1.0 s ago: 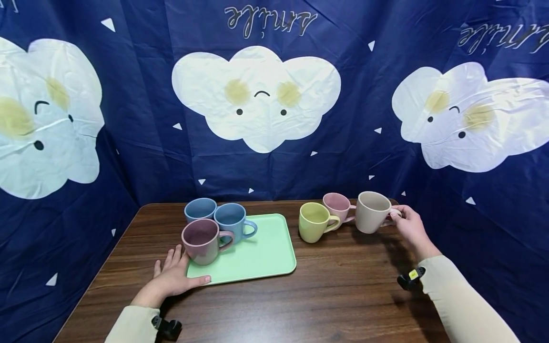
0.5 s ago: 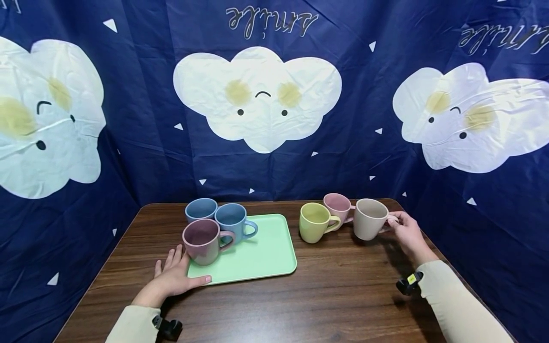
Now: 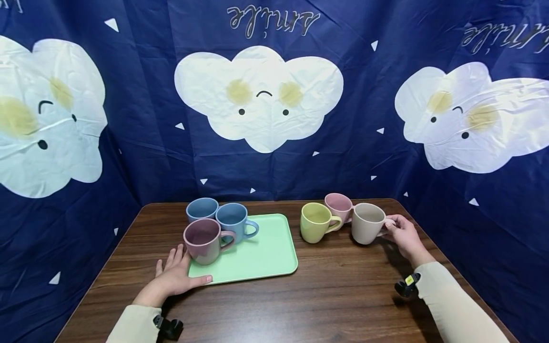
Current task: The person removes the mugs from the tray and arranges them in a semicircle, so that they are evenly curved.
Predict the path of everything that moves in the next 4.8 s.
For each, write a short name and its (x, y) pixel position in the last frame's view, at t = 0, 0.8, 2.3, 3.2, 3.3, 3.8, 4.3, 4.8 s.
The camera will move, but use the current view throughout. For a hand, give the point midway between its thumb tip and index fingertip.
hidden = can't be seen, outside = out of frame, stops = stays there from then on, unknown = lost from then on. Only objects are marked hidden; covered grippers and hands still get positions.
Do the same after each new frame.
right hand: (379, 222) (377, 224) (375, 220) (304, 179) (293, 181) (258, 199) (245, 216) (239, 224)

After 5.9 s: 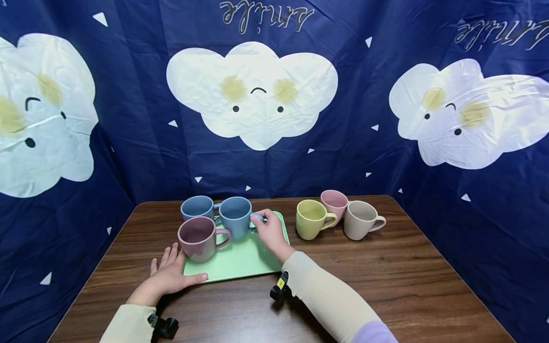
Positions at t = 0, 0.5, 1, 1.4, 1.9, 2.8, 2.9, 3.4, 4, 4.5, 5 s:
blue mug: (236, 217) (252, 217) (272, 219) (292, 221) (318, 225) (363, 226) (366, 227) (379, 231) (385, 237) stops
right hand: (245, 218) (262, 217) (282, 219) (304, 220) (331, 224) (377, 226) (380, 226) (391, 231) (398, 236) stops

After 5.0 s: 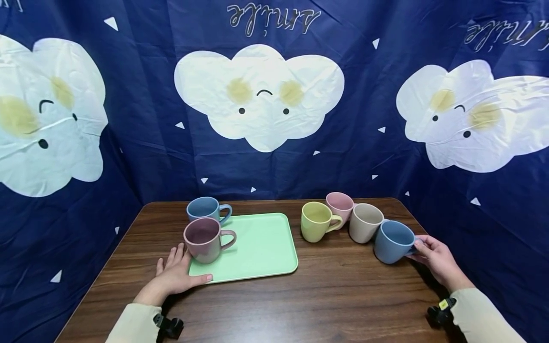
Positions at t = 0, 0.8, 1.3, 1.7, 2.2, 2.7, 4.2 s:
right hand: (407, 240) (407, 241) (407, 229) (374, 187) (296, 185) (244, 204) (212, 233)

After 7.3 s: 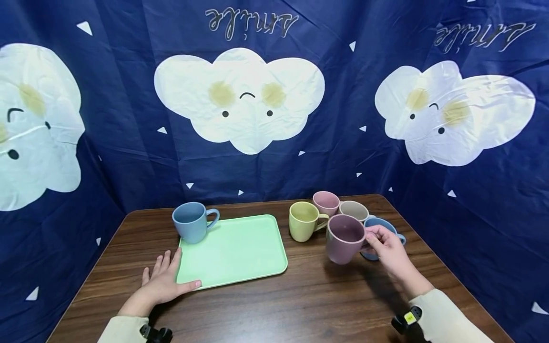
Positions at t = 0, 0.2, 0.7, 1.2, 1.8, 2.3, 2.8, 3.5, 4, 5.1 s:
mauve mug: (345, 239) (355, 243) (367, 254) (372, 259) (374, 264) stops
right hand: (357, 234) (368, 239) (381, 249) (386, 255) (388, 260) (389, 261) unknown

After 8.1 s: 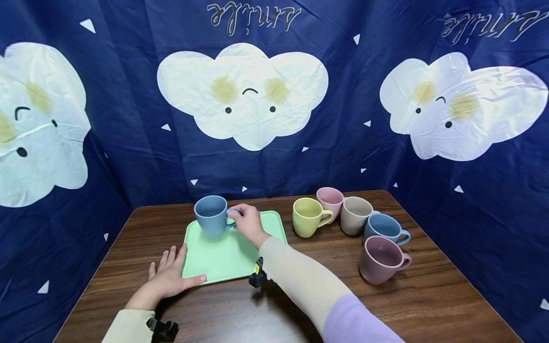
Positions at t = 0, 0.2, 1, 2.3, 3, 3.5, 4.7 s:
blue mug: (212, 216) (219, 214) (246, 213) (301, 223) (308, 240) (311, 247) (321, 263)
right hand: (220, 212) (227, 211) (256, 209) (313, 218) (321, 236) (322, 244) (334, 261)

